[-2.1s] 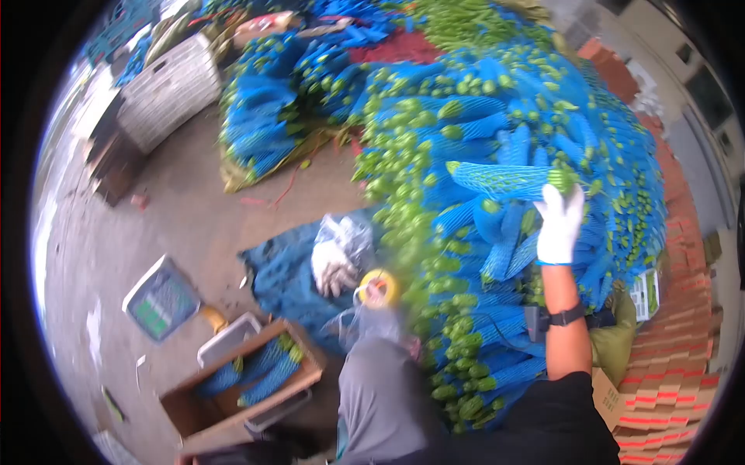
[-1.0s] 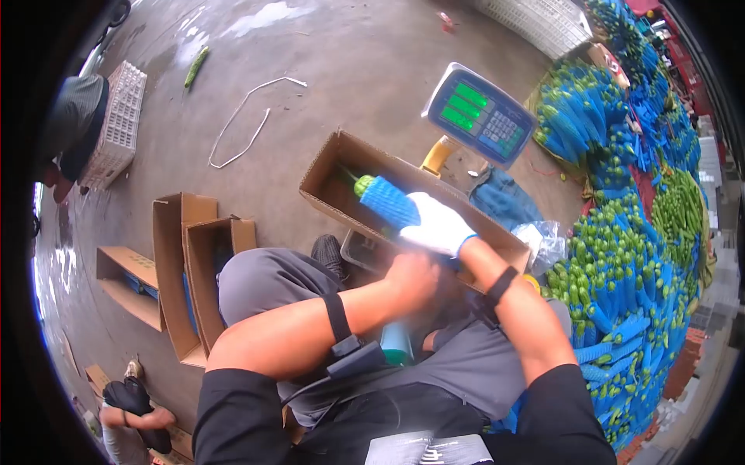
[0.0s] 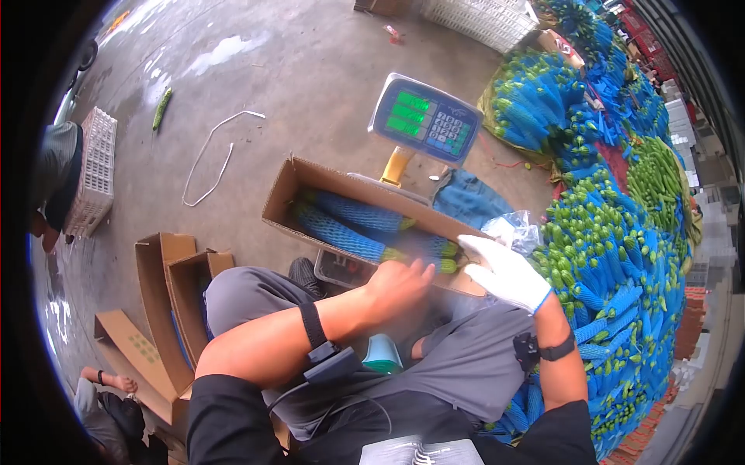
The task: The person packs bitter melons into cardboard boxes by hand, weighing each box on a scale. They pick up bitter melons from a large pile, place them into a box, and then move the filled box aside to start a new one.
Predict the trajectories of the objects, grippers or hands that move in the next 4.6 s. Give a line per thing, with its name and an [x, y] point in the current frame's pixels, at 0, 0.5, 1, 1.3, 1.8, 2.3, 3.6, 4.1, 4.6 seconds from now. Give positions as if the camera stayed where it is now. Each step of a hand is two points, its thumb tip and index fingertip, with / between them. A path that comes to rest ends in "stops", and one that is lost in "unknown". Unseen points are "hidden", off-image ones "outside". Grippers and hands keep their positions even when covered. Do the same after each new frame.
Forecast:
bitter melon in blue net: [343, 236] [343, 236] [343, 236] [343, 236] [344, 238] [404, 249] [505, 313] stops
left hand: [417, 305]/[424, 268] [426, 290]/[436, 248] [313, 184]/[307, 159] [305, 226]/[303, 205] [273, 247]/[277, 232] [239, 228]/[247, 214] unknown
right hand: [471, 271]/[465, 240] [499, 281]/[501, 252] [497, 270]/[503, 260] [489, 267]/[498, 253] [381, 255]/[386, 250] [457, 286]/[467, 277] unknown

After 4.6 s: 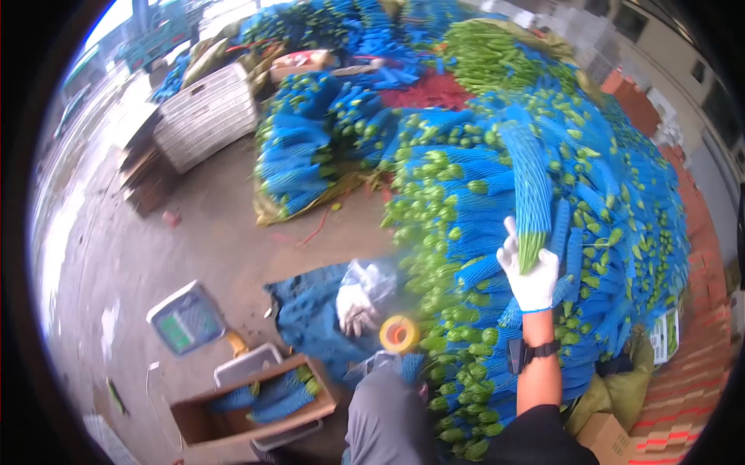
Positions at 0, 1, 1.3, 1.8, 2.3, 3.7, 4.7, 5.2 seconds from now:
long open cardboard box: [254, 407] [254, 407] [254, 407] [254, 407] [254, 407] outside outside outside
bitter melon in blue net: hidden [224, 427] [204, 458] [204, 458] [204, 458] [204, 458] [204, 458] hidden

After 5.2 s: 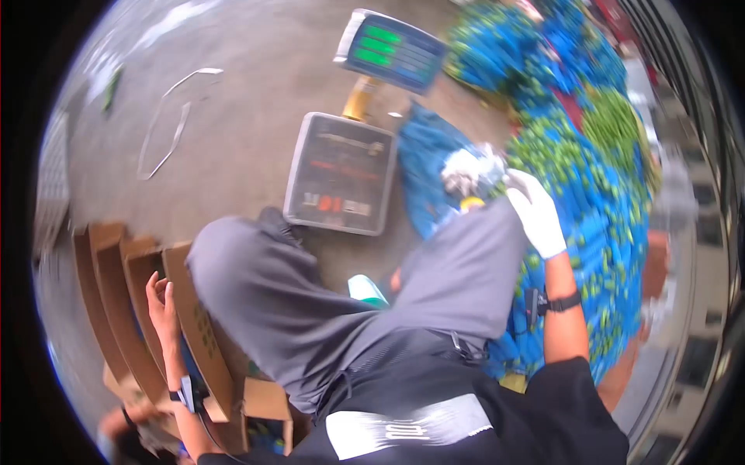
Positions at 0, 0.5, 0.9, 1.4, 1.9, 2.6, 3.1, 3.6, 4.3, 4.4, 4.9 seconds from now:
long open cardboard box: hidden [494, 397] [494, 397] [461, 454] [469, 454] [602, 328] [500, 204] [394, 176] [383, 171] [384, 173] [425, 181]
bitter melon in blue net: hidden hidden [530, 278] [530, 278] [530, 278] [530, 278] [530, 278] [530, 278] [529, 275] [527, 276] [570, 273]
left hand: [164, 287]/[154, 275] [291, 153]/[290, 162] [293, 160]/[302, 157] [293, 153]/[301, 151] [269, 148]/[283, 145] [442, 233]/[472, 211] [422, 220]/[442, 211] [353, 193]/[352, 190] [348, 189]/[348, 184] [353, 192]/[353, 185] [408, 217]/[427, 188]
right hand: [512, 195]/[510, 177] [504, 277]/[500, 273] [471, 348]/[470, 344] [448, 436]/[456, 434] [461, 445]/[467, 442] [621, 373]/[629, 365] [492, 133]/[484, 127] [551, 267]/[555, 259] [535, 274]/[544, 262] [533, 273]/[539, 263] [574, 272]/[587, 271]

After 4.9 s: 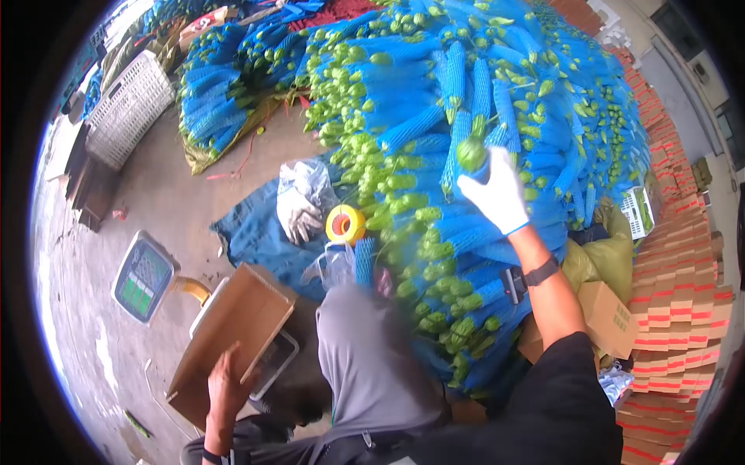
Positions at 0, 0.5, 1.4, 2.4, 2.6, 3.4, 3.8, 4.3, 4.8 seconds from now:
bitter melon in blue net: [477, 160] [234, 266] [235, 326] hidden hidden hidden hidden hidden [242, 331]
bitter melon in blue net: hidden hidden hidden [517, 365] [511, 370] [519, 370] [513, 381] [192, 314] [236, 327]
left hand: [256, 376]/[238, 346] [254, 337]/[229, 290] [229, 360]/[215, 336] [249, 370]/[248, 356] [248, 378]/[245, 360] [375, 365]/[360, 325] [515, 411]/[478, 358] [215, 357]/[199, 334] [238, 357]/[220, 337]
right hand: [462, 179]/[481, 149] [295, 323]/[280, 273] [478, 341]/[483, 336] [495, 380]/[494, 382] [493, 380]/[493, 383] [519, 372]/[509, 374] [501, 423]/[490, 396] [487, 356]/[489, 359] [497, 345]/[486, 347]

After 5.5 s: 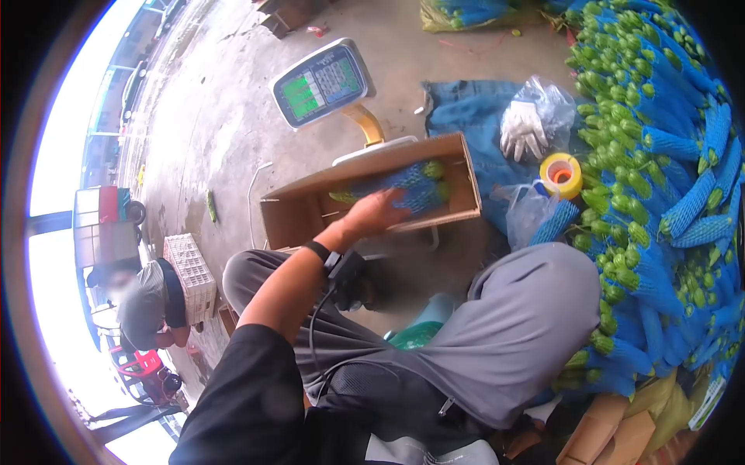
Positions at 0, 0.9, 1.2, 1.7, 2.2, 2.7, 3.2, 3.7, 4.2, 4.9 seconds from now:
long open cardboard box: [370, 193] [368, 208] [343, 212] [327, 206] [348, 201] [346, 200] [357, 198] [360, 199] [365, 199] [389, 195]
bitter melon in blue net: [410, 200] [429, 201] stops
pair of netted bitter melons: hidden [621, 407] [667, 287] [344, 205] [358, 215] [367, 208] stops
bitter melon in blue net: hidden hidden hidden hidden hidden [316, 231] [316, 231] [316, 231] [311, 229] [254, 260]
left hand: [404, 215]/[401, 190] [380, 252]/[389, 237] [393, 277]/[398, 233] [379, 278]/[385, 254] [391, 290]/[390, 256] [392, 282]/[393, 253] [399, 290]/[397, 249] [396, 292]/[394, 245] [380, 278]/[384, 255] [303, 282]/[361, 234]
right hand: [560, 402]/[551, 389] [612, 431]/[616, 404] outside/[643, 313] [304, 246]/[325, 204] [337, 229]/[338, 200] [342, 244]/[340, 203] [351, 244]/[349, 204] [385, 206]/[386, 184] [368, 227]/[392, 209] [331, 290]/[360, 274]

